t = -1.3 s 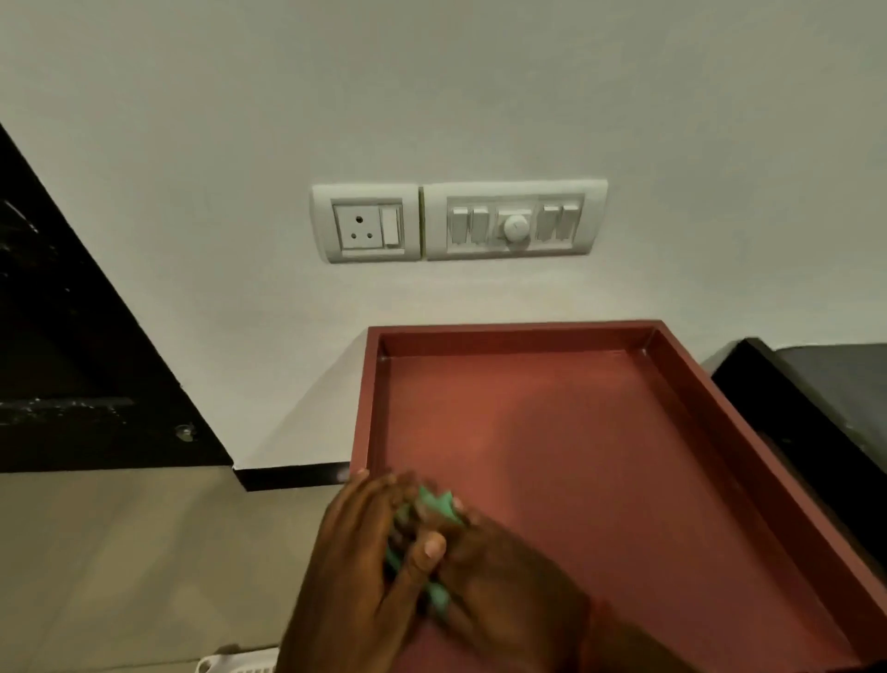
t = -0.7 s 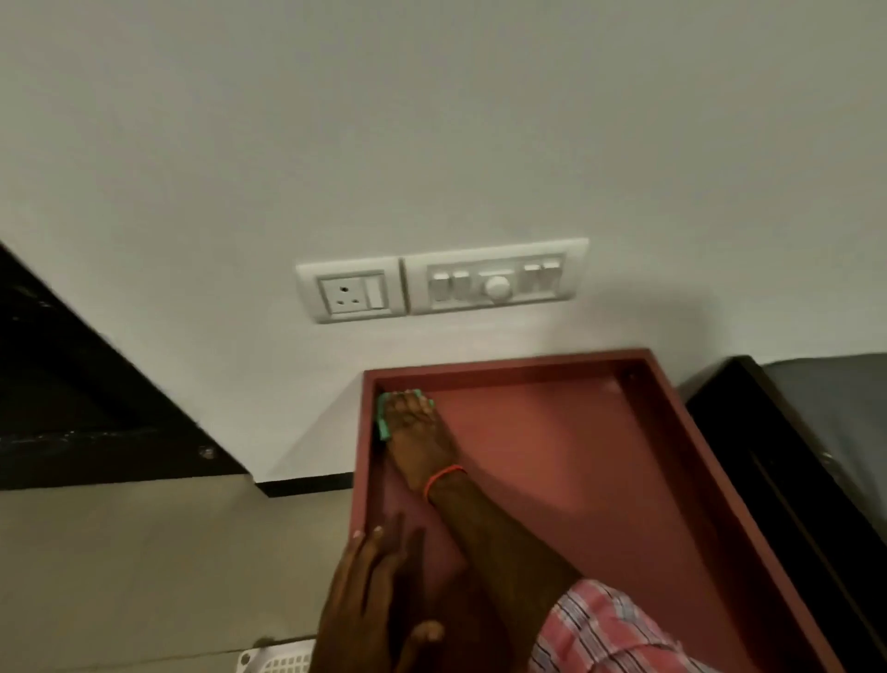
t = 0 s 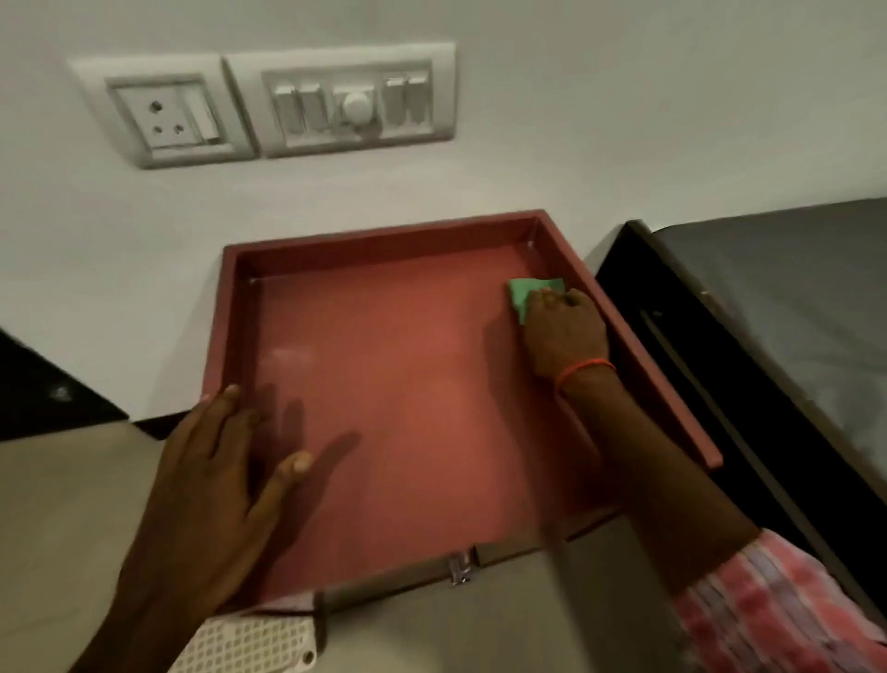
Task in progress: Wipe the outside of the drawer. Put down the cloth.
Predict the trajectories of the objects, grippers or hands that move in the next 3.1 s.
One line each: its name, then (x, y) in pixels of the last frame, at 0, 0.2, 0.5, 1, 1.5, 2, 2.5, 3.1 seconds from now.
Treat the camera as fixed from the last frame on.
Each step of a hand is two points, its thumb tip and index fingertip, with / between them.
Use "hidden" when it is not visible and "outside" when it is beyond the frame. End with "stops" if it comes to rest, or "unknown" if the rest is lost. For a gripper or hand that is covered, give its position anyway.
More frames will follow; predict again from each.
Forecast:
green cleaning cloth: (535, 298) (572, 398) (485, 402) (334, 511) (351, 494) outside (218, 665) (225, 660)
left hand: (302, 452)/(259, 415) (303, 448)/(264, 400) (308, 444)/(263, 409) (297, 471)/(237, 512) outside/(228, 669) outside outside outside
right hand: (539, 314)/(540, 306) (578, 443)/(570, 395) (472, 436)/(478, 399) (347, 539)/(317, 496) (355, 501)/(359, 474) outside (228, 659)/(220, 648) outside/(229, 657)

